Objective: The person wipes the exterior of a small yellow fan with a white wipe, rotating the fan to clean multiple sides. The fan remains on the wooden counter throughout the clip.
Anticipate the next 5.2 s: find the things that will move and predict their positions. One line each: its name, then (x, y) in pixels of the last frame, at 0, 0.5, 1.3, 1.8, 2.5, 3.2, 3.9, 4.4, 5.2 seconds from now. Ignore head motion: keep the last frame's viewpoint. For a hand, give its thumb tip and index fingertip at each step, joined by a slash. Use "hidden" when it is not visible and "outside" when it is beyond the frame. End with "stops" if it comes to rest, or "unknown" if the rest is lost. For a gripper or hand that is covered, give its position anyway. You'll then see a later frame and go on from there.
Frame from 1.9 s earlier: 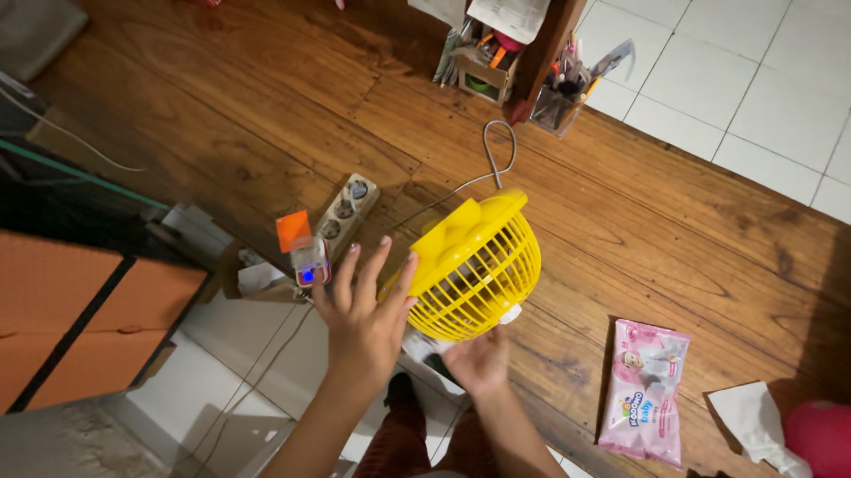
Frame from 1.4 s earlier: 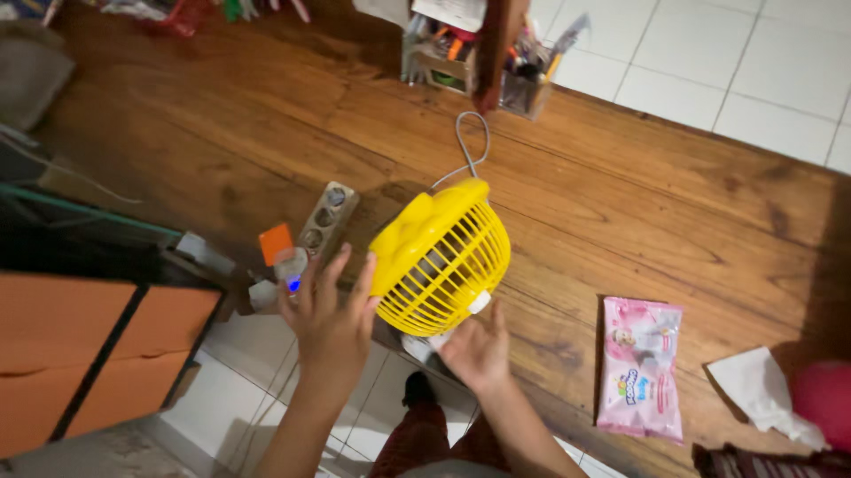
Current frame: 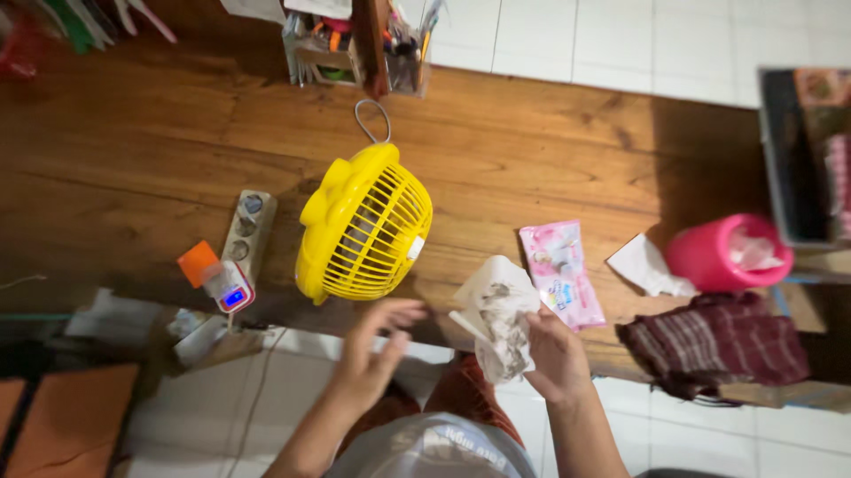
small yellow fan: (363, 226) (363, 226) (376, 224) (350, 224) (356, 227) (349, 241) (334, 243) (341, 254) (357, 268)
soiled white wet wipe: (496, 316) (531, 296) (528, 238) (383, 185) (508, 153) (376, 149) (442, 201) (418, 239) (424, 254)
left hand: (401, 342)/(409, 315) (491, 297)/(505, 280) (337, 253)/(328, 220) (303, 292)/(302, 230) (309, 266)/(301, 220) (326, 293)/(323, 213) (315, 300)/(301, 217) (340, 325)/(310, 239) (336, 324)/(309, 259)
right hand: (533, 318)/(511, 295) (585, 320)/(566, 299) (527, 255)/(525, 230) (390, 245)/(379, 201) (518, 165)/(497, 157) (405, 174)/(388, 168) (441, 243)/(429, 213) (435, 239)/(399, 240) (420, 213)/(387, 233)

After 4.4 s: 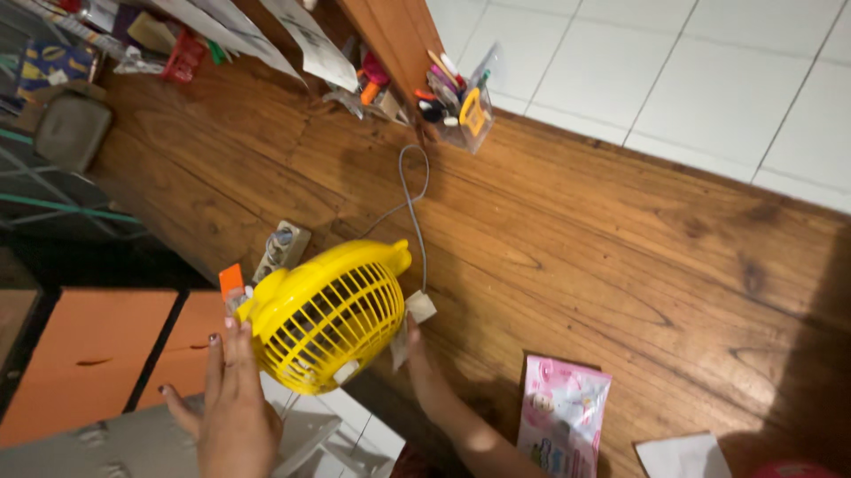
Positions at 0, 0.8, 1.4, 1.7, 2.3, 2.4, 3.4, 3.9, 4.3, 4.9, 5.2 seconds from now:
small yellow fan: (327, 316) (330, 331) (331, 335) (324, 333) (328, 313) (327, 311) (327, 311) (322, 313) stops
soiled white wet wipe: (414, 319) (409, 339) (420, 346) (425, 350) (400, 341) (399, 348) (404, 338) (402, 283) (408, 318) (400, 305) (393, 318)
left hand: (254, 407)/(240, 329) (253, 404)/(247, 340) (264, 391)/(254, 349) (254, 390)/(251, 342) (252, 394)/(242, 320) (251, 393)/(242, 318) (247, 393)/(244, 324) (247, 379)/(242, 319) (256, 376)/(239, 319) (254, 368)/(239, 321) (250, 362)/(234, 312)
right hand: (418, 331)/(407, 308) (425, 291)/(383, 304) (403, 277)/(385, 284) (428, 301)/(407, 309) (422, 301)/(389, 312) (419, 308)/(388, 316) (398, 350)/(399, 318) (414, 286)/(376, 270) (409, 324)/(395, 300) (381, 357)/(399, 309) (382, 354)/(382, 315)

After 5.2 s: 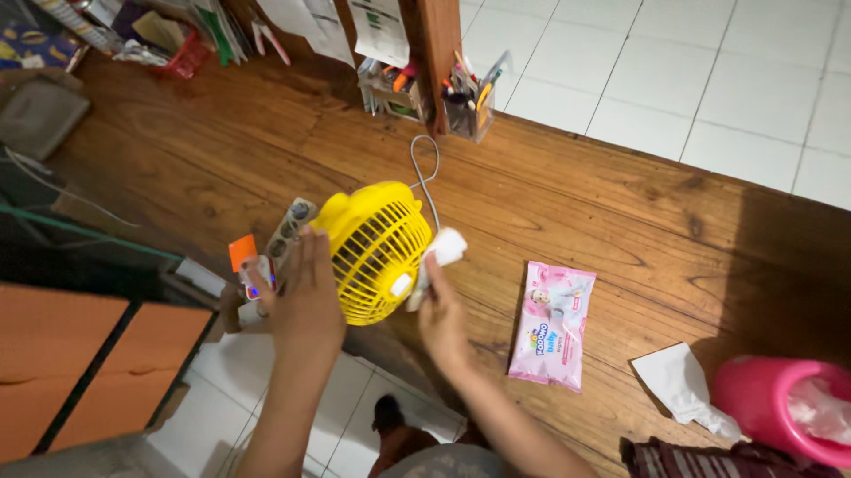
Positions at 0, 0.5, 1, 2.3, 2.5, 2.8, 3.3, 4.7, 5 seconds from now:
small yellow fan: (372, 251) (351, 258) (344, 259) (332, 254) (332, 251) (340, 255) (355, 251) (359, 248) (375, 245)
soiled white wet wipe: (440, 256) (411, 241) (426, 246) (374, 249) (395, 282) (370, 280) (378, 296) (418, 286) (412, 314)
left hand: (321, 286)/(317, 233) (328, 278)/(321, 235) (321, 275)/(316, 230) (309, 269)/(302, 234) (309, 266)/(306, 239) (317, 271)/(317, 241) (329, 274)/(333, 237) (321, 281)/(329, 235) (324, 284)/(332, 235)
right hand: (427, 291)/(432, 252) (408, 281)/(399, 256) (421, 279)/(422, 255) (388, 260)/(377, 241) (391, 303)/(375, 286) (386, 299)/(379, 289) (388, 315)/(383, 308) (424, 313)/(424, 304) (421, 310)/(424, 306)

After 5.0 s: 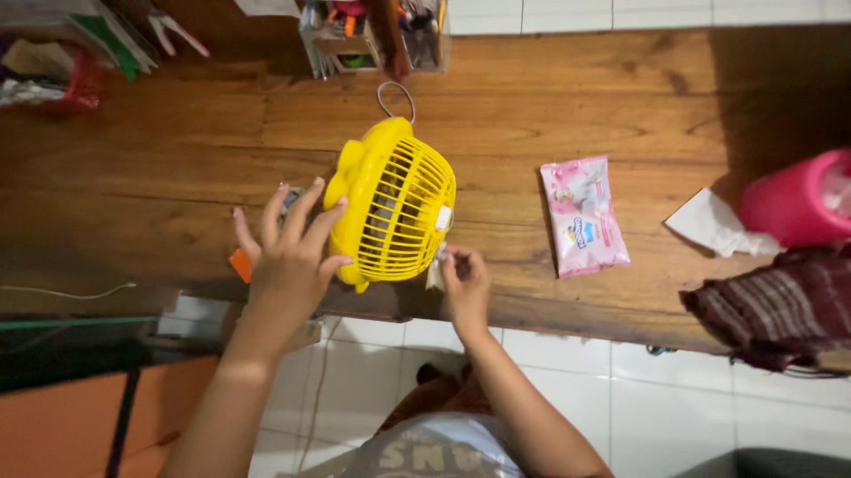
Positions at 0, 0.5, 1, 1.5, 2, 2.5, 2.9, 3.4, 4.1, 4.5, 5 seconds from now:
small yellow fan: (390, 203) (396, 200) (397, 201) (406, 200) (406, 203) (392, 202) (376, 201) (367, 207) (374, 222) (379, 236) (384, 238)
soiled white wet wipe: (436, 270) (457, 215) (474, 196) (425, 278) hidden hidden hidden (413, 287) (399, 288) (397, 295) (441, 281)
left hand: (350, 264)/(342, 207) (346, 265)/(337, 210) (352, 267)/(331, 212) (360, 266)/(328, 185) (355, 260)/(360, 189) (356, 256)/(362, 188) (340, 244)/(356, 184) (334, 240)/(353, 183) (350, 260)/(356, 184) (354, 271)/(362, 186) (356, 272)/(367, 187)
right hand: (443, 262)/(444, 257) (469, 230)/(468, 219) (483, 203)/(479, 193) (438, 273)/(426, 267) (461, 237)/(408, 240) (460, 242)/(421, 236) (456, 240)/(411, 240) (465, 250)/(412, 260) (413, 291)/(407, 283) (399, 289)/(406, 290) (433, 288)/(439, 286)

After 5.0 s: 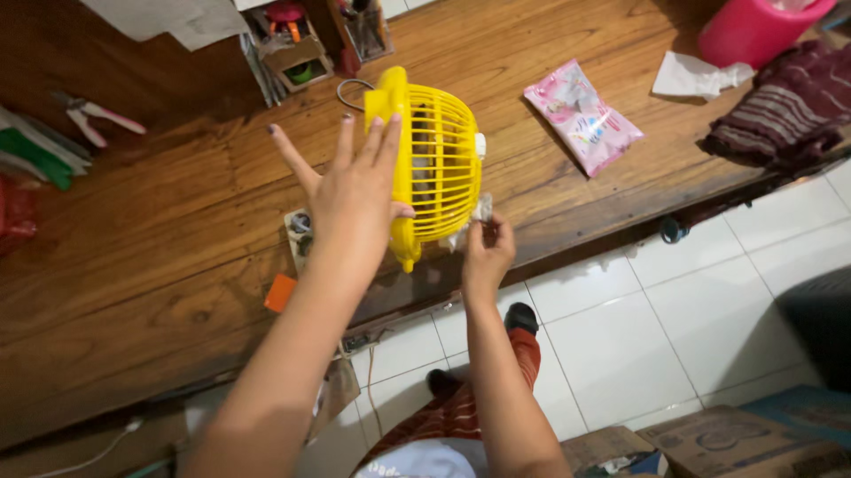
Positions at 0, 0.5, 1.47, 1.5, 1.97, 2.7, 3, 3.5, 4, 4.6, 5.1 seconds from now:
small yellow fan: (423, 165) (430, 157) (415, 162) (414, 162) (412, 161) (412, 157) (416, 153) (422, 141) (433, 142) (434, 142) (429, 149)
soiled white wet wipe: (476, 216) (481, 203) (487, 219) (480, 220) (458, 208) (464, 200) (476, 176) (462, 210) (464, 222) (474, 198) (483, 149)
right hand: (471, 227)/(476, 222) (468, 229)/(478, 214) (486, 217)/(490, 203) (482, 219)/(484, 205) (469, 206)/(474, 199) (465, 195)/(469, 189) (475, 177)/(479, 171) (471, 198)/(477, 189) (472, 210)/(474, 207) (479, 185)/(481, 180) (485, 152)/(485, 140)

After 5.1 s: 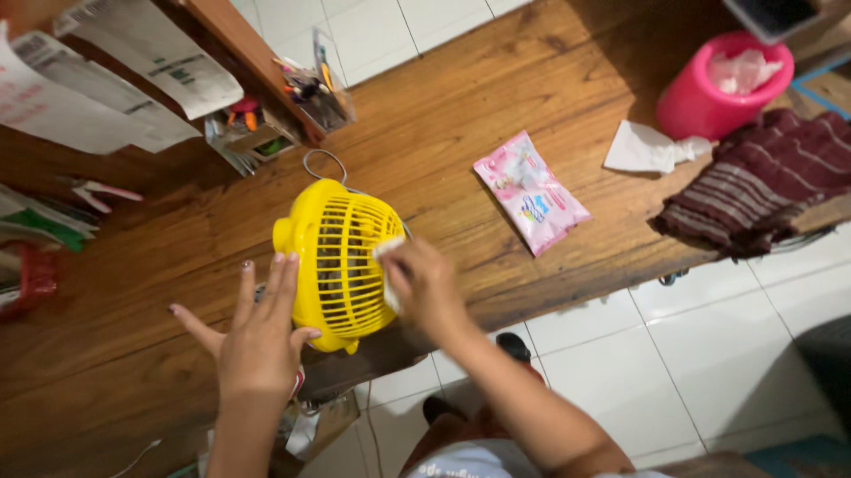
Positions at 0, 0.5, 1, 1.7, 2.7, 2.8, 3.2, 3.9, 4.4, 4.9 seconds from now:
soiled white wet wipe: (390, 266) (398, 240) (409, 266) (416, 258) (411, 269) (410, 266) (414, 264) (455, 244) (404, 290) (400, 289)
right hand: (393, 267)/(390, 258) (402, 246)/(401, 237) (412, 269)/(407, 254) (412, 256)/(416, 244) (406, 270)/(405, 254) (406, 266)/(408, 250) (408, 265)/(417, 268) (465, 243)/(453, 240) (409, 288)/(407, 276) (403, 301)/(403, 288)

